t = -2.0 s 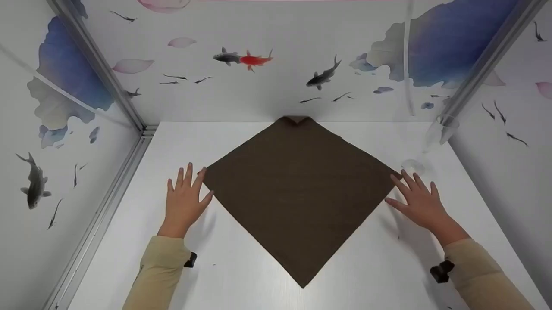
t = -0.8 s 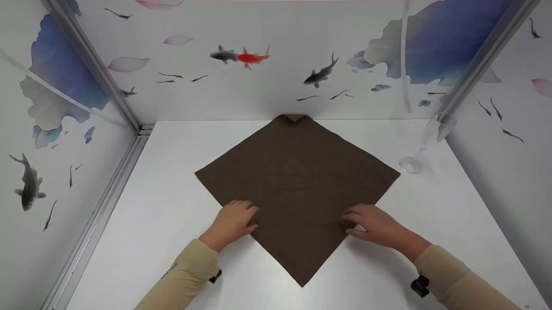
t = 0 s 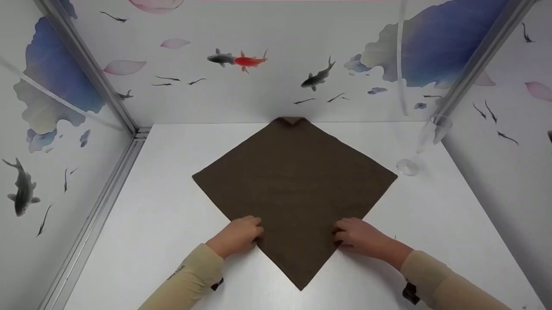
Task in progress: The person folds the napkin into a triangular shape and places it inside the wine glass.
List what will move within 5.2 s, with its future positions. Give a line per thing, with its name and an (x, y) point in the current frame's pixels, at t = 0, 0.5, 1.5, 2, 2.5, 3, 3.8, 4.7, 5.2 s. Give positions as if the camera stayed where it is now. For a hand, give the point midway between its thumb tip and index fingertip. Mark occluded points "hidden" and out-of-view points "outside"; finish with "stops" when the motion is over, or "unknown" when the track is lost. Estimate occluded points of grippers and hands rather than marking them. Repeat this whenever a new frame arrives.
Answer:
left hand: (263, 239) (264, 234) (261, 225) (263, 222) (265, 223) (265, 226) (265, 220) (267, 197) (269, 191)
right hand: (340, 245) (338, 242) (338, 228) (343, 221) (346, 221) (349, 223) (344, 215) (321, 189) (314, 168)

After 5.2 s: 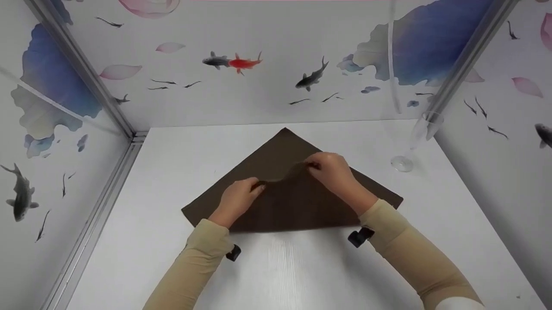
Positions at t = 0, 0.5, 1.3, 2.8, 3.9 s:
brown cloth napkin: (289, 191) (290, 191) (288, 187) (287, 180) (288, 178)
left hand: (267, 190) (246, 195) (222, 209) (205, 200) (206, 194)
right hand: (310, 166) (304, 157) (300, 153) (292, 143) (290, 141)

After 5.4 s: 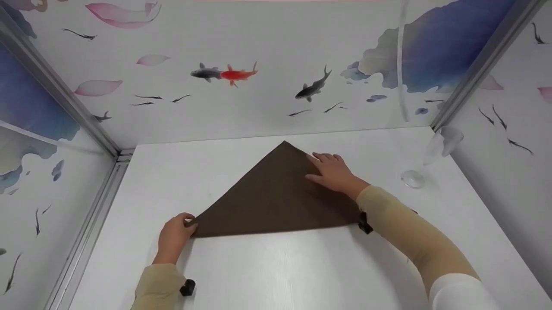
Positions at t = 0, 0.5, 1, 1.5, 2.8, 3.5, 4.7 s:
left hand: (201, 223) (200, 222) (201, 228) (213, 237) (210, 226) (208, 211) (247, 212)
right hand: (311, 167) (334, 184) (356, 202) (376, 218) (384, 227) (375, 233) (365, 217)

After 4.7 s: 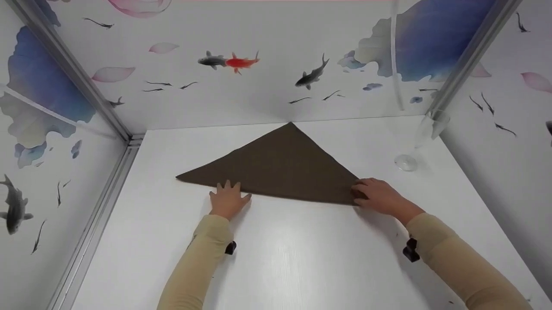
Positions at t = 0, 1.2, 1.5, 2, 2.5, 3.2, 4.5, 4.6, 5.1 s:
left hand: (249, 190) (270, 185) (269, 185) (270, 184) (270, 185) (271, 183) (266, 171) stops
right hand: (358, 195) (348, 191) (353, 188) (369, 192) (369, 195) (364, 207) (325, 209) (320, 210) (303, 212)

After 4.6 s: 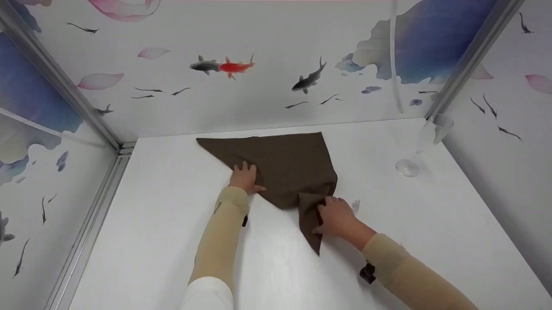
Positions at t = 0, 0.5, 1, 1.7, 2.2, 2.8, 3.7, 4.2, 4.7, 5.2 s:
brown cloth napkin: (292, 171) (291, 170) (290, 171) (287, 173) (286, 174) (286, 173) (278, 178) (273, 182) (276, 183) (282, 186)
left hand: (263, 178) (264, 175) (265, 175) (263, 182) (282, 200) (284, 231) (270, 244) (255, 243) (253, 242) (249, 237)
right hand: (321, 220) (303, 222) (294, 224) (290, 225) (293, 223) (306, 208) (320, 174) (321, 174) (330, 183) (335, 192)

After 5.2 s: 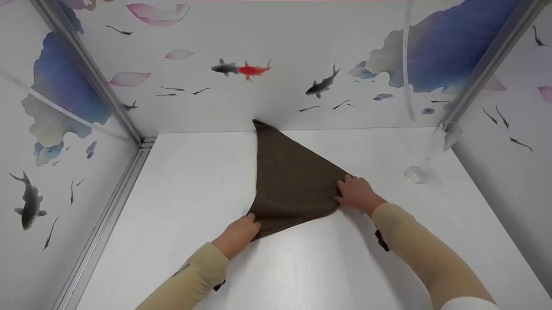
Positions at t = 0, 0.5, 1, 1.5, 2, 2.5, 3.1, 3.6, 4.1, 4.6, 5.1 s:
left hand: (257, 231) (252, 224) (247, 218) (242, 215) (242, 203) (240, 206) (230, 201) (224, 200) (220, 197) (225, 193) (229, 192)
right hand: (343, 194) (346, 203) (346, 212) (349, 220) (344, 228) (339, 236) (336, 213) (333, 197) (333, 199) (332, 205) (332, 215)

